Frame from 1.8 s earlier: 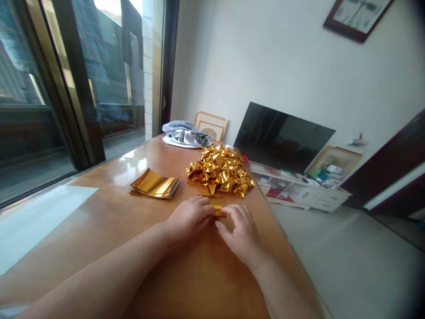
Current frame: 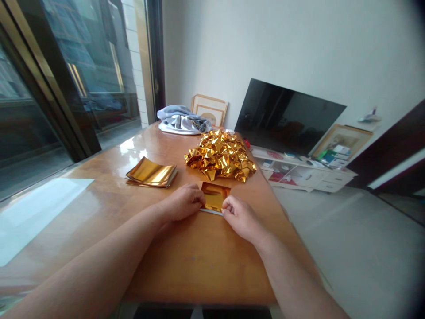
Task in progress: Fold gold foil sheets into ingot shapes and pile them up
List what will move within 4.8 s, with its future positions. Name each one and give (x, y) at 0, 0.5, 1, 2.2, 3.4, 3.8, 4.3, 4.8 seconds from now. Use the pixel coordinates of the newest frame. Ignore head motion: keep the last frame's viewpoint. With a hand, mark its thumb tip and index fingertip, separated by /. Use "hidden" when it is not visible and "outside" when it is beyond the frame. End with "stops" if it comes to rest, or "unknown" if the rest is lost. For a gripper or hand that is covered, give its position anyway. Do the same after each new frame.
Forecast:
left hand: (199, 204)/(204, 208) (205, 202)/(203, 205) (204, 206)/(210, 209) (210, 215)/(214, 216) (198, 208)/(202, 214) (198, 202)/(204, 202) (197, 202)/(204, 200) (198, 207)/(204, 203)
right hand: (227, 211)/(225, 211) (227, 211)/(225, 213) (227, 211)/(224, 213) (224, 231)/(228, 210) (193, 239)/(207, 218) (183, 236)/(195, 215) (182, 238)/(195, 217) (204, 219)/(206, 216)

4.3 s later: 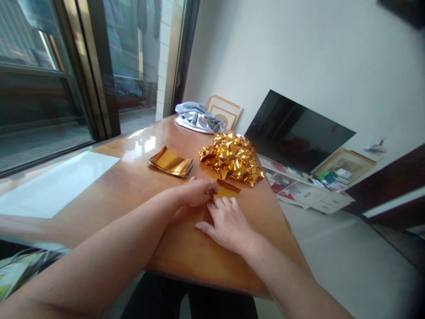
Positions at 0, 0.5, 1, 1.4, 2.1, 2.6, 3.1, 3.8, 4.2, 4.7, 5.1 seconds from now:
gold foil sheet with white back: (225, 192) (226, 193) (226, 196) (225, 196) (234, 182) (231, 183) (230, 184) (231, 185) (235, 193) (229, 194) (228, 194)
left hand: (210, 196)/(216, 195) (211, 201)/(216, 198) (208, 201)/(215, 206) (211, 201)/(216, 206) (229, 184)/(227, 186) (226, 183)/(227, 184) (226, 187)/(227, 183) (223, 188)/(225, 188) (221, 198)/(222, 197) (223, 202)/(221, 202) (225, 204)/(223, 204)
right hand: (198, 224)/(208, 209) (218, 212)/(217, 210) (240, 217)/(240, 224) (236, 192)/(238, 187) (250, 183)/(248, 183) (246, 184)/(245, 185) (245, 185)/(245, 186) (244, 186)/(247, 191) (249, 185)/(247, 186) (240, 198)/(239, 193) (235, 205)/(232, 205)

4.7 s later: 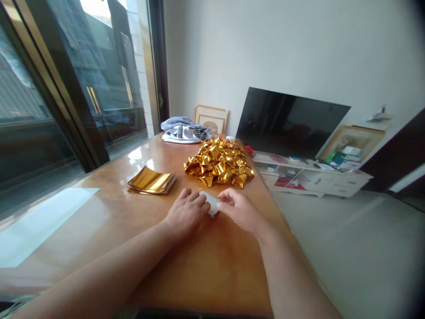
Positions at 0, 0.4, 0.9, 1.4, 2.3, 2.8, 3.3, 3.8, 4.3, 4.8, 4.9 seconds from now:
left hand: (206, 213)/(204, 213) (209, 214)/(207, 215) (205, 216)/(204, 217) (199, 211)/(199, 213) (199, 209)/(199, 210) (199, 210)/(199, 210) (203, 213)/(212, 214) (204, 216)/(213, 215) (206, 217)/(211, 215) (210, 215)/(206, 212) (210, 217)/(207, 214)
right hand: (219, 206)/(219, 200) (220, 214)/(217, 214) (223, 216)/(220, 217) (219, 209)/(219, 212) (220, 209)/(220, 208) (220, 210)/(221, 208) (220, 210)/(221, 207) (220, 210)/(221, 207) (221, 211)/(223, 208) (219, 210)/(214, 205) (213, 218)/(210, 208)

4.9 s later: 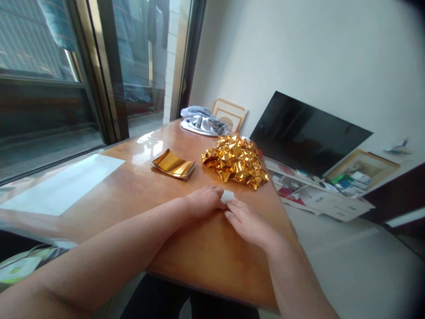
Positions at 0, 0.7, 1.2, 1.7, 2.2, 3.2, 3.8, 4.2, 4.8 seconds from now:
left hand: (226, 210)/(222, 206) (227, 208)/(221, 202) (219, 203)/(221, 204) (210, 200)/(212, 203) (208, 201)/(213, 204) (210, 202)/(213, 204) (211, 202)/(210, 202) (207, 201)/(210, 204) (212, 205)/(211, 203)
right hand: (230, 211)/(226, 201) (234, 218)/(241, 204) (232, 220)/(225, 207) (214, 220)/(220, 206) (204, 221)/(217, 211) (206, 224)/(213, 209) (230, 220)/(233, 213) (235, 215)/(236, 217) (231, 199)/(232, 186)

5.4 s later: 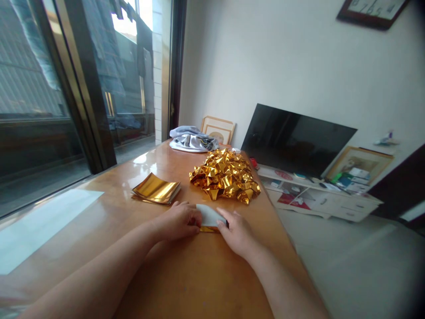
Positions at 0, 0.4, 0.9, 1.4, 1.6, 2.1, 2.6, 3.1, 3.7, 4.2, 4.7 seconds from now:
gold foil sheet with white back: (211, 218) (211, 219) (214, 221) (220, 227) (220, 217) (216, 219) (216, 226) (213, 227) (215, 226) (215, 222) (214, 221)
left hand: (198, 230)/(198, 229) (197, 230)/(200, 231) (201, 227)/(201, 231) (206, 221)/(207, 220) (209, 220)/(209, 212) (204, 226)/(212, 219) (200, 226)/(208, 230) (199, 225)/(206, 228) (202, 234)/(210, 230) (204, 229)/(203, 233) (208, 219)/(202, 224)
right hand: (219, 222)/(216, 209) (223, 211)/(222, 205) (224, 219)/(222, 213) (228, 216)/(229, 215) (232, 211)/(233, 213) (222, 227)/(218, 226) (234, 234)/(225, 221) (223, 229)/(221, 224) (221, 230)/(221, 227) (222, 230)/(221, 231) (224, 220)/(226, 218)

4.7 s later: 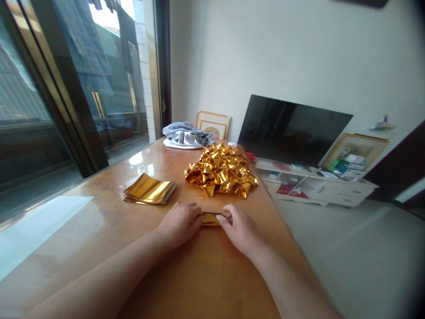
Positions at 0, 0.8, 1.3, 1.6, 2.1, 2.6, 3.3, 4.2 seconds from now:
left hand: (204, 217)/(198, 222) (199, 218)/(200, 218) (201, 217)/(196, 224) (200, 217)/(194, 226) stops
right hand: (221, 216)/(223, 215) (214, 236)/(214, 226) (214, 237)/(214, 224) (213, 237)/(214, 223) (213, 237)/(215, 223) (213, 237)/(216, 222) (212, 237)/(215, 221) (211, 247)/(218, 220)

